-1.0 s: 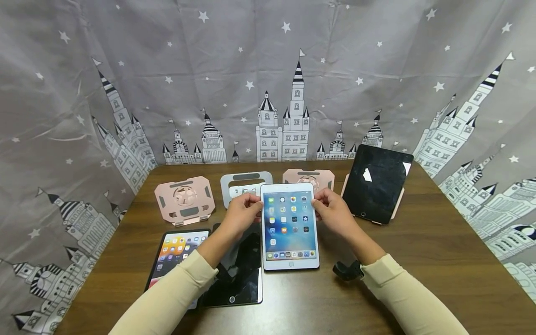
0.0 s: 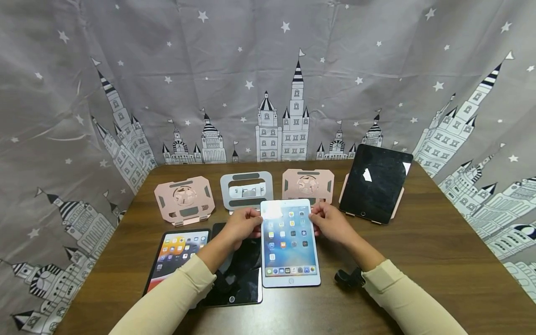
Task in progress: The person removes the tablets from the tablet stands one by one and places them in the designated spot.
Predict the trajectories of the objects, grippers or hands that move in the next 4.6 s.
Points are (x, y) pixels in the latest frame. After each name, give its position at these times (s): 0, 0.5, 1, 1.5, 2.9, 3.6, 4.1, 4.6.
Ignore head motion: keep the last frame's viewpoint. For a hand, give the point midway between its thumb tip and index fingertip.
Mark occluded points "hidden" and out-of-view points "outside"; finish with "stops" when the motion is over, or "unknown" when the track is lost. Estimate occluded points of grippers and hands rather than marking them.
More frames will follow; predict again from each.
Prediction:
white tablet: (290, 242) (291, 249) (292, 254) (292, 258) (292, 261) (300, 262) stops
left hand: (262, 219) (263, 228) (262, 233) (262, 235) (262, 236) (263, 236) (286, 216) (326, 184)
right hand: (312, 217) (311, 225) (311, 229) (310, 232) (309, 233) (320, 225) (366, 205) (405, 191)

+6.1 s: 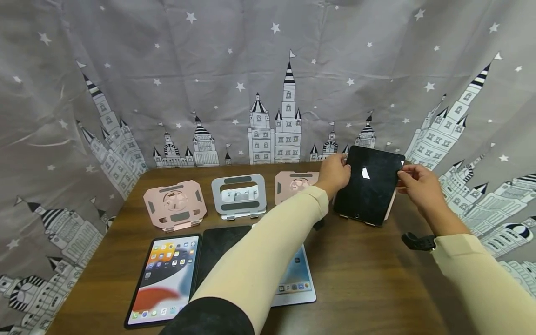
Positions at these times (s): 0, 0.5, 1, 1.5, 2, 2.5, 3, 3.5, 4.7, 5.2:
black tablet: (368, 185) (368, 185) (370, 185) (370, 184) (356, 197) (340, 224) (337, 240) (336, 251) (335, 258) (335, 258)
left hand: (349, 159) (351, 157) (351, 158) (349, 161) (331, 175) (312, 201) (307, 217) (304, 230) (303, 236) (302, 236)
right hand: (402, 171) (403, 171) (404, 173) (405, 171) (387, 177) (365, 198) (357, 213) (352, 223) (350, 233) (350, 234)

